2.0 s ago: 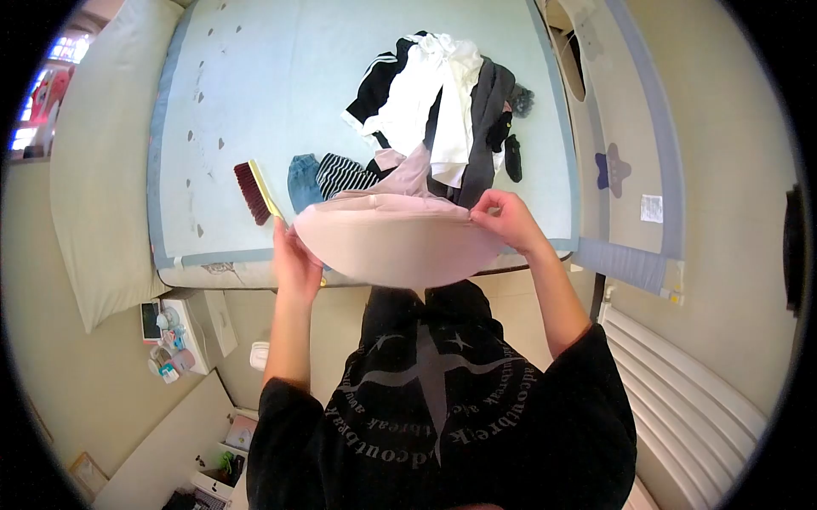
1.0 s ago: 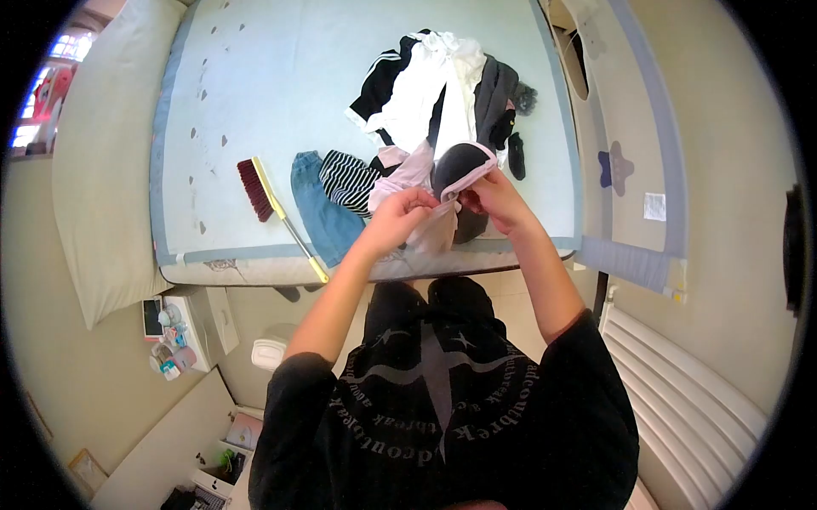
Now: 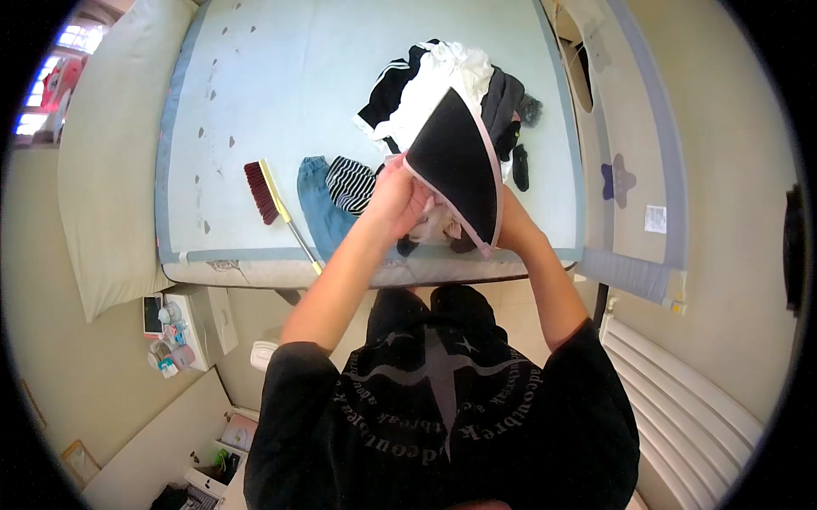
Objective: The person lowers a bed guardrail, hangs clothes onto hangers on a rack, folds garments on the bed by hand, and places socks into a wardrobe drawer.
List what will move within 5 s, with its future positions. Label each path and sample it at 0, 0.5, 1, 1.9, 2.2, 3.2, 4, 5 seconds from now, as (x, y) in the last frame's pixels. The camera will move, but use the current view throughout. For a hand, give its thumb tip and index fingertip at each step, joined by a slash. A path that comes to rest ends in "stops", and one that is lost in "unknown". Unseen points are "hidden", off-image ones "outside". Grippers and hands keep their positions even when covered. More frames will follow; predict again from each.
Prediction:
pink sun jacket with visor hood: (452, 176) (463, 150) (478, 111) (409, 115) (448, 161) (460, 215) (451, 171) (634, 247)
left hand: (426, 157)/(435, 150) (424, 145)/(440, 120) (425, 90)/(456, 58) (348, 81)/(382, 49) (402, 135)/(444, 119) (402, 203)/(414, 205) (461, 192)/(471, 160) (562, 292)/(566, 279)
right hand: (457, 219)/(455, 184) (460, 190)/(466, 152) (483, 161)/(495, 117) (469, 206)/(467, 193) (492, 128)/(512, 83) (520, 197)/(512, 198) (458, 239)/(477, 176) (736, 166)/(726, 162)

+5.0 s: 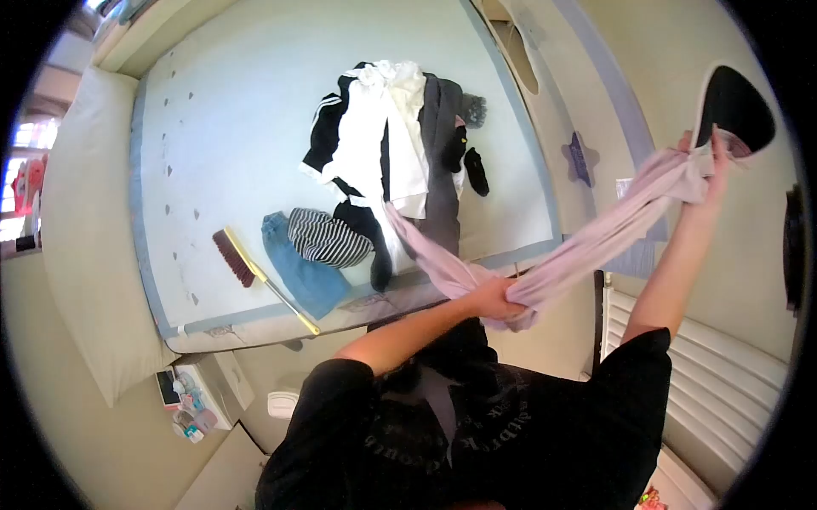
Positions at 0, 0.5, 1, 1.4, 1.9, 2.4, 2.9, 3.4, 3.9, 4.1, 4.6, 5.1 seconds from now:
pink sun jacket with visor hood: (606, 236) (587, 181) (524, 143) (523, 158) (523, 158) (523, 158) (523, 158) (523, 158) (523, 158) (523, 158) (523, 158) hidden
plain black socks: (476, 171) (476, 171) (476, 171) (472, 164) (465, 134) (479, 156) (429, 176) (361, 213) (286, 364) (281, 429) (294, 507) outside
black socks with yellow heart: (454, 149) (454, 149) (454, 149) (454, 149) (456, 151) (468, 178) (447, 173) (393, 208) (305, 335) (277, 400) (286, 492) outside
left hand: (526, 313)/(532, 295) (540, 260)/(536, 236) (414, 239)/(411, 233) (438, 226)/(439, 222) (433, 223)/(436, 219) (431, 203)/(429, 196) (444, 186)/(436, 181) (368, 213)/(374, 207) (292, 370)/(276, 354) (290, 422)/(278, 416) (294, 499)/(292, 500) outside
right hand: (707, 125)/(694, 124) (618, 81)/(617, 85) (515, 119)/(525, 114) (473, 169)/(483, 166) (452, 146)/(468, 144) (480, 174)/(480, 168) (442, 196)/(444, 180) (392, 222)/(390, 205) (310, 333)/(299, 323) (286, 402)/(274, 397) (276, 489)/(276, 490) outside

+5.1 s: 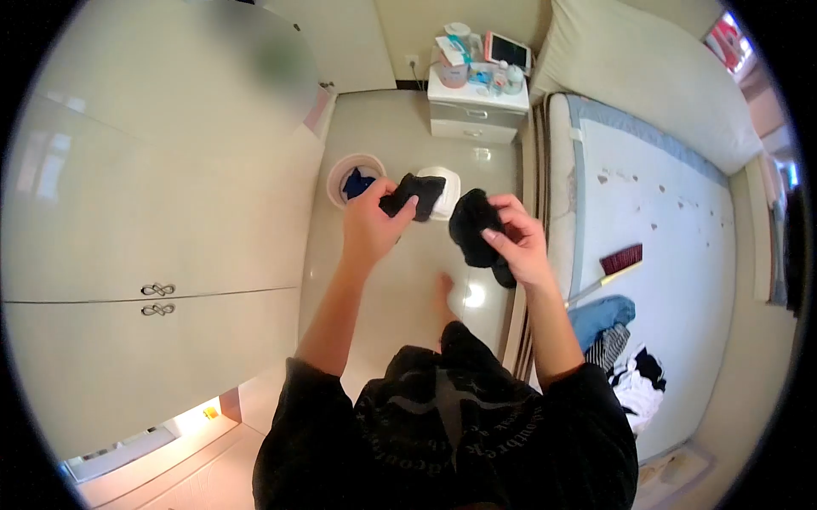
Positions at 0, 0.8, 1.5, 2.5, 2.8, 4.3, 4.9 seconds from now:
plain black socks: (414, 195) (325, 85) (253, 57) (247, 38) (257, 24) (247, 20) (247, 23)
black socks with yellow heart: (479, 232) (322, 126) (253, 64) (244, 50) (250, 43) (239, 63) (236, 52)
white wardrobe door: (217, 115) (217, 115) (217, 115) (217, 115) (217, 115) (217, 115) (154, 117)
left hand: (414, 203)/(398, 195) (308, 83)/(310, 83) (240, 57)/(240, 51) (234, 43)/(234, 36) (241, 33)/(242, 19) (228, 50)/(219, 52) (227, 35)/(226, 44)
right hand: (485, 234)/(488, 226) (337, 82)/(334, 74) (258, 48)/(253, 38) (245, 32)/(242, 27) (263, 22)/(256, 15) (255, 18)/(251, 14) (255, 20)/(250, 17)

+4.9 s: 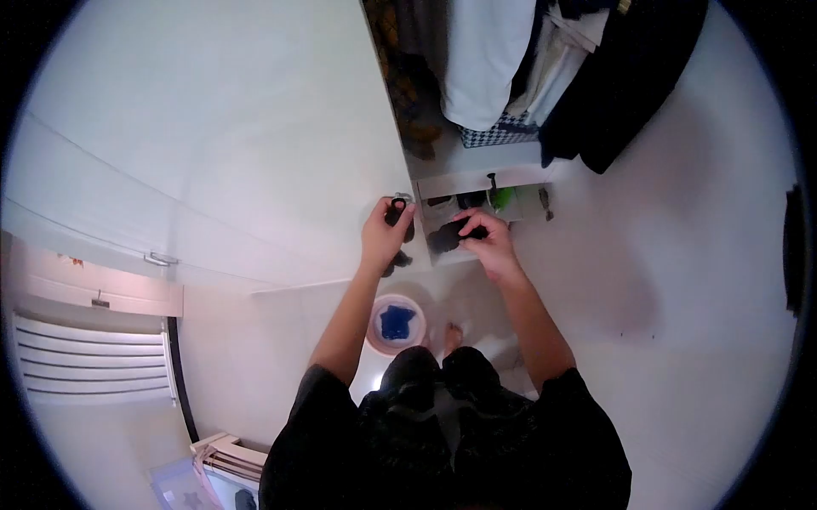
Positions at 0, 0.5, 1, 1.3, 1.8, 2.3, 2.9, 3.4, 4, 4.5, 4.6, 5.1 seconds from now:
plain black socks: (451, 235) (449, 225) (455, 221) (456, 220) (454, 220) (440, 232) (391, 268) (372, 307) (362, 336) (362, 339) (363, 339) (376, 301)
black socks with yellow heart: (398, 232) (399, 261) (396, 261) (393, 261) (389, 262) (383, 285) (340, 363) (310, 400) hidden hidden hidden (320, 411)
white wardrobe door: (268, 147) (237, 172) (248, 179) (269, 183) (290, 193) (287, 206) (156, 279) (139, 321) (144, 329) (145, 317) stops
left hand: (413, 208)/(400, 212) (408, 242)/(398, 249) (405, 243)/(397, 251) (405, 245)/(394, 252) (405, 249)/(397, 259) (397, 278)/(387, 283) (351, 357)/(349, 352) (322, 392)/(308, 381) (260, 399)/(254, 392) (245, 395)/(238, 387) (247, 394)/(238, 386) (301, 388)/(280, 387)
right hand: (463, 245)/(465, 235) (463, 233)/(466, 224) (470, 229)/(472, 218) (469, 227)/(473, 216) (470, 226)/(473, 216) (456, 238)/(459, 228) (411, 274)/(409, 263) (390, 311)/(387, 303) (378, 339)/(375, 332) (378, 343)/(375, 336) (378, 343)/(376, 335) (379, 308)/(379, 286)

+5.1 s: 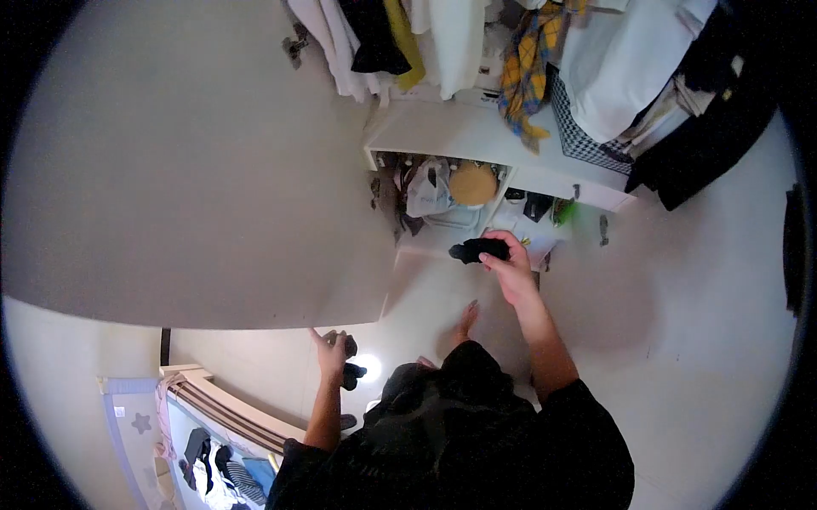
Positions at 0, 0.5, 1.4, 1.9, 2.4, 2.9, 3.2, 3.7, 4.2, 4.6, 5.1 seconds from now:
plain black socks: (480, 251) (481, 218) hidden hidden hidden hidden hidden hidden hidden hidden hidden
black socks with yellow heart: (350, 362) (441, 255) (406, 205) (397, 193) (411, 190) (386, 207) (395, 217) (420, 199) (411, 196) (424, 196) (416, 192)
white wardrobe door: (198, 191) (208, 172) stops
white plastic bag: (429, 187) (429, 187) (423, 185) (427, 186) (440, 207) (444, 213) (445, 224) (450, 220) (442, 189) (446, 191) (441, 179)
left hand: (339, 331)/(312, 325) (445, 236)/(437, 221) (410, 196)/(409, 199) (400, 181)/(400, 184) (419, 183)/(415, 186) (434, 214)/(423, 207) (440, 218)/(428, 216) (431, 188)/(424, 195) (418, 178)/(420, 185) (434, 183)/(436, 187) (437, 187)/(438, 182)
right hand: (482, 258)/(488, 238) (483, 224)/(486, 205) (435, 179)/(431, 177) (425, 180)/(426, 184) (448, 217)/(454, 207) (452, 222)/(468, 218) (448, 226)/(460, 217) (459, 239)/(471, 220) (450, 196)/(452, 186) (442, 205)/(448, 198) (434, 184)/(431, 179)

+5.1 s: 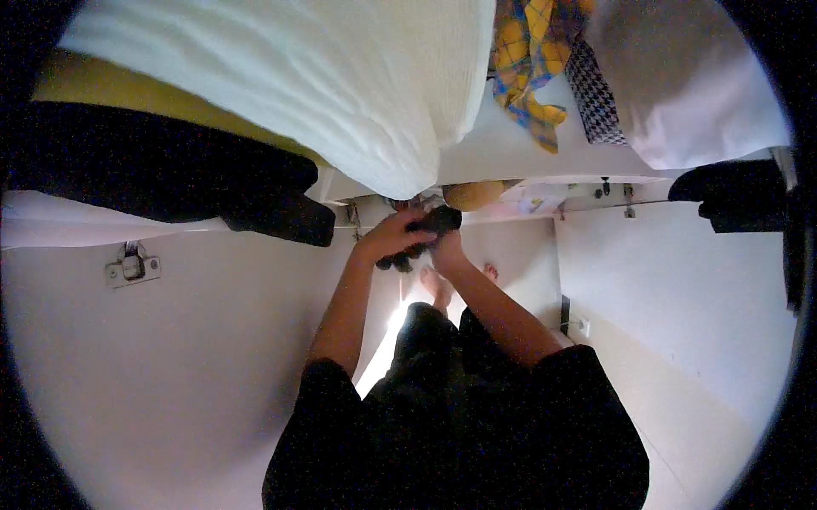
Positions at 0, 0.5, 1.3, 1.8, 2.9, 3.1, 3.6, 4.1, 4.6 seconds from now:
black socks with yellow heart: (406, 249) (388, 238) (396, 237) (463, 166) (283, 123) (283, 125) (283, 129) (284, 128) (338, 98)
white plastic bag: (434, 217) (405, 217) hidden hidden (406, 212) (406, 212) hidden hidden hidden
white textured garment: (332, 83) (332, 83) (332, 83) (199, 34) (196, 51) (201, 49) (191, 60) (204, 57) (230, 37)
left hand: (431, 238)/(431, 220) (382, 214)/(383, 208) (394, 235)/(394, 228) (470, 196)/(448, 170) (224, 78)/(227, 73) (225, 81)/(229, 73) (217, 88)/(218, 81) (221, 95)/(220, 87) (308, 85)/(311, 78)
right hand: (426, 225)/(420, 217) (415, 181)/(418, 172) (438, 215)/(433, 208) (329, 172)/(292, 109) (380, 61)/(370, 41) (373, 64)/(342, 46) (366, 71)/(322, 62) (368, 53)/(333, 21) (367, 40)/outside

